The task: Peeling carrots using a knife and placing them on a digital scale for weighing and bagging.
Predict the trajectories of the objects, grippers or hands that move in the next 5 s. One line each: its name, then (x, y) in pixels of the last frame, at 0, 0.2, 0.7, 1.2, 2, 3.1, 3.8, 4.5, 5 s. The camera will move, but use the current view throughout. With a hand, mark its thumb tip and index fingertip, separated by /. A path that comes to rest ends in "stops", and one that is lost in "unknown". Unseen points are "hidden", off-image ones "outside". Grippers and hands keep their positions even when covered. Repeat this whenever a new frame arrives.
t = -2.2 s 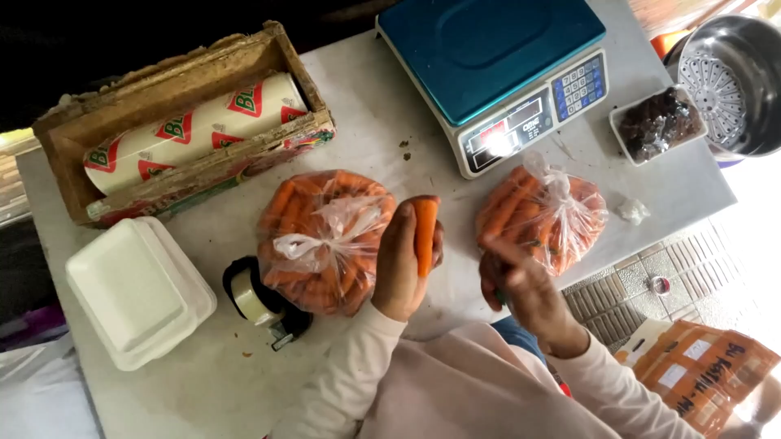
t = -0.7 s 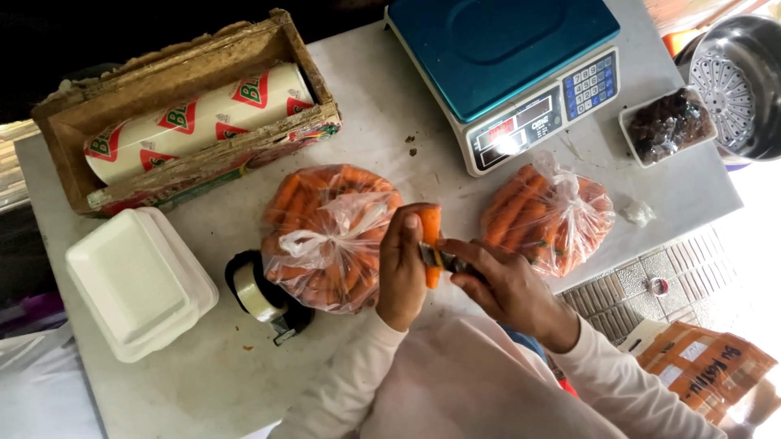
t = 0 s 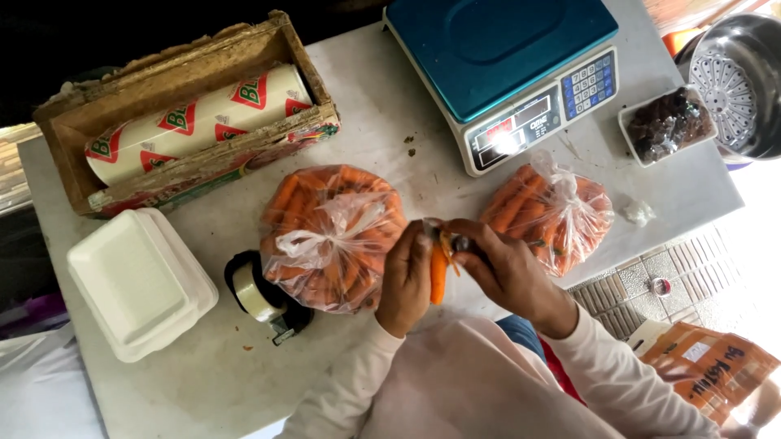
small orange carrot: (438, 263) (431, 253) (416, 227) (422, 236) (409, 236) (414, 236) (426, 278) (426, 221) (402, 224)
small knife with green-tipped handle: (461, 244) (462, 239) (445, 280) (449, 267) (452, 264) (441, 277) (449, 247) (461, 226) (432, 284)
left hand: (418, 228)/(447, 228) (408, 222)/(439, 214) (391, 200)/(421, 194) (395, 209)/(426, 202) (377, 205)/(413, 193) (390, 206)/(420, 203) (413, 210)/(435, 213) (437, 211)/(431, 207) (385, 202)/(402, 185)
right hand: (453, 260)/(445, 226) (466, 255)/(457, 227) (444, 291)/(427, 252) (447, 284)/(434, 241) (450, 283)/(445, 237) (441, 292)/(425, 246) (442, 261)/(434, 214) (439, 234)/(453, 188) (432, 303)/(416, 250)

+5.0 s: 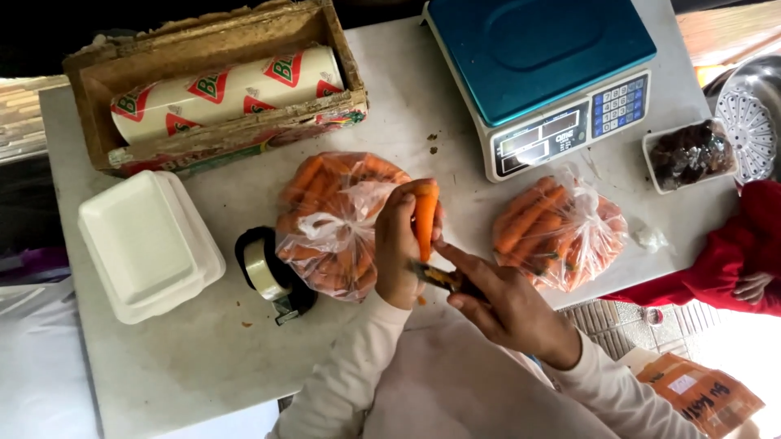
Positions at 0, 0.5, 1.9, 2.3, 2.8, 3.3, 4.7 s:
small orange carrot: (425, 219) (425, 223) (427, 225) (429, 235) (430, 235) (439, 248) (433, 245)
small knife with green-tipped handle: (453, 282) (453, 278) (450, 269) (456, 258) (462, 242) (461, 231) (471, 211)
left hand: (411, 195)/(429, 180) (410, 198)/(424, 190) (408, 199)/(428, 188) (413, 210)/(434, 196) (420, 209)/(434, 191) (425, 216)/(446, 198) (429, 226)/(441, 202)
right hand: (450, 301)/(440, 246) (454, 291)/(436, 247) (449, 284)/(432, 244) (454, 274)/(444, 222) (460, 252)/(451, 209) (453, 240)/(439, 204) (475, 219)/(463, 197)

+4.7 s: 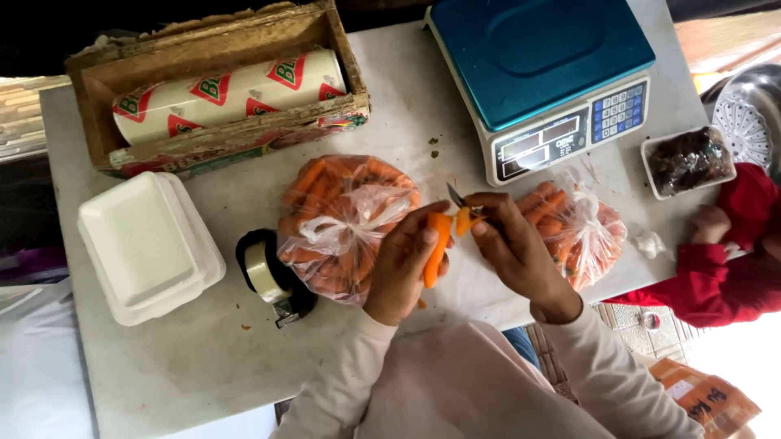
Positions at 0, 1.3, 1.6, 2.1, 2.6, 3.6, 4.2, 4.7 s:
small orange carrot: (436, 248) (444, 250) (433, 238) (420, 226) (437, 250) (436, 251) (428, 246) (428, 244)
small knife with green-tipped handle: (473, 213) (462, 210) (459, 244) (449, 265) (456, 236) (453, 213) (453, 248) (458, 250)
left hand: (431, 228)/(443, 204) (431, 218)/(453, 212) (415, 207)/(434, 192) (400, 196)/(431, 192) (423, 215)/(444, 223) (420, 222)/(438, 204) (411, 206)/(442, 206) (409, 201)/(443, 230)
right hand: (478, 221)/(466, 199) (454, 227)/(449, 189) (453, 257)/(446, 216) (450, 278)/(438, 235) (448, 249)/(440, 204) (448, 224)/(441, 198) (450, 265)/(442, 219) (455, 264)/(445, 219)

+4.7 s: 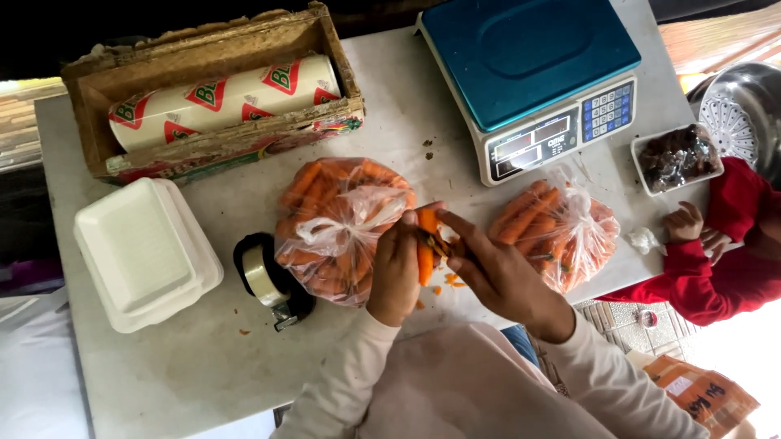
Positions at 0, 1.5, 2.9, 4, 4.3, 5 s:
small orange carrot: (426, 244) (429, 253) (446, 284) (449, 282) (458, 293) (455, 276)
small knife with green-tipped handle: (455, 249) (463, 269) (485, 305) (498, 305) (504, 299) (497, 273)
left hand: (406, 201)/(440, 230) (417, 217)/(447, 222) (438, 249)/(462, 261) (466, 298)/(443, 267) (465, 304)/(458, 288) (455, 290)/(446, 274)
right hand: (452, 263)/(442, 219) (456, 279)/(447, 236) (467, 309)/(460, 284) (484, 314)/(499, 257) (475, 308)/(486, 256) (489, 275)/(482, 239)

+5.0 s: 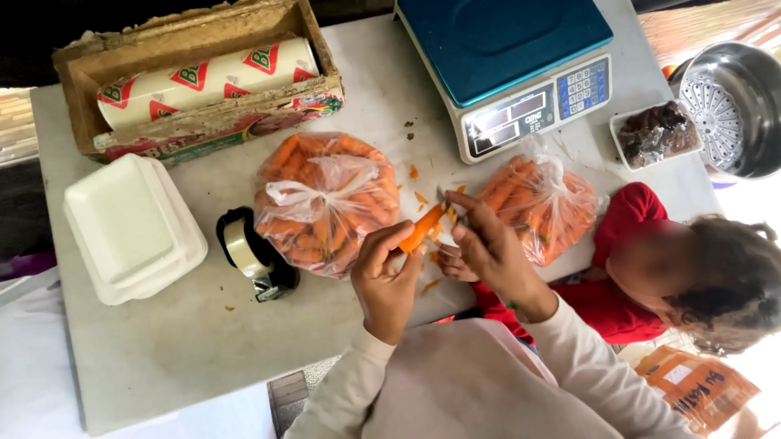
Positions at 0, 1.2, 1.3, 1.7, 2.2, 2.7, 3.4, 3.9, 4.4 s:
small orange carrot: (421, 228) (431, 218) (427, 207) (458, 201) (469, 205) (461, 213) (426, 212) (425, 215) (427, 231)
small knife with green-tipped handle: (459, 221) (492, 248) (474, 234) (462, 231) (446, 228) (446, 228) (462, 220) (459, 229) (450, 204)
left hand: (422, 243)/(411, 225) (434, 208)/(421, 191) (435, 211)/(417, 194) (458, 186)/(461, 201) (476, 220)/(463, 207) (465, 219)/(466, 220) (428, 219)/(429, 207) (424, 225)/(426, 213) (427, 237)/(431, 227)
right hand: (455, 228)/(448, 195) (477, 219)/(466, 187) (463, 225)/(466, 206) (445, 242)/(441, 240) (478, 209)/(466, 205) (467, 217)/(456, 215) (460, 231)/(454, 198) (448, 240)/(437, 199) (443, 214)/(433, 187)

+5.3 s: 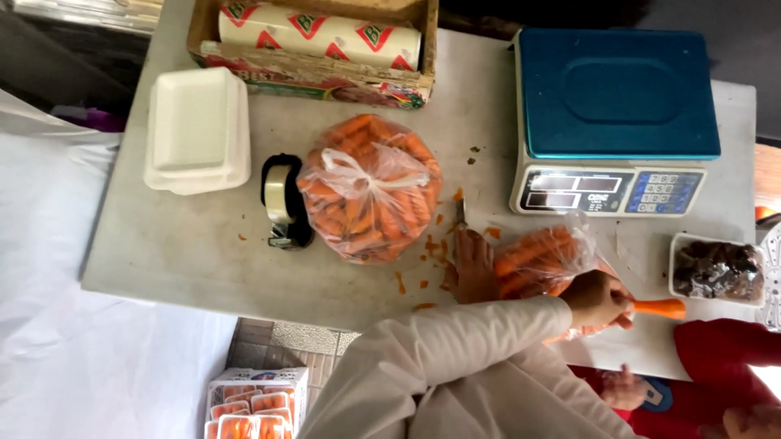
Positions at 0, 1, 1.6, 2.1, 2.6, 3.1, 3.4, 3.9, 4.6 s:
small orange carrot: (657, 307) (647, 278) (644, 277) (589, 260) (489, 234) (475, 233) (476, 241) (485, 249) (473, 229)
small knife with green-tipped handle: (463, 227) (461, 234) (470, 227) (456, 219) (506, 255) (512, 262) (507, 261) (517, 251) (512, 260)
left hand: (633, 319)/(633, 316) (624, 305)/(620, 304) (632, 286)/(624, 280) (586, 275)/(584, 283) (490, 237)/(505, 214) (465, 236)/(483, 207) (468, 240)/(486, 202) (477, 252)/(496, 208) (473, 232)/(478, 199)
right hand: (446, 265)/(456, 228) (436, 276)/(448, 278) (474, 277)/(478, 271) (494, 269)/(492, 254) (511, 227)/(506, 201) (497, 281)/(507, 223) (491, 279)/(504, 220) (501, 263)/(503, 219) (498, 279)/(499, 222)

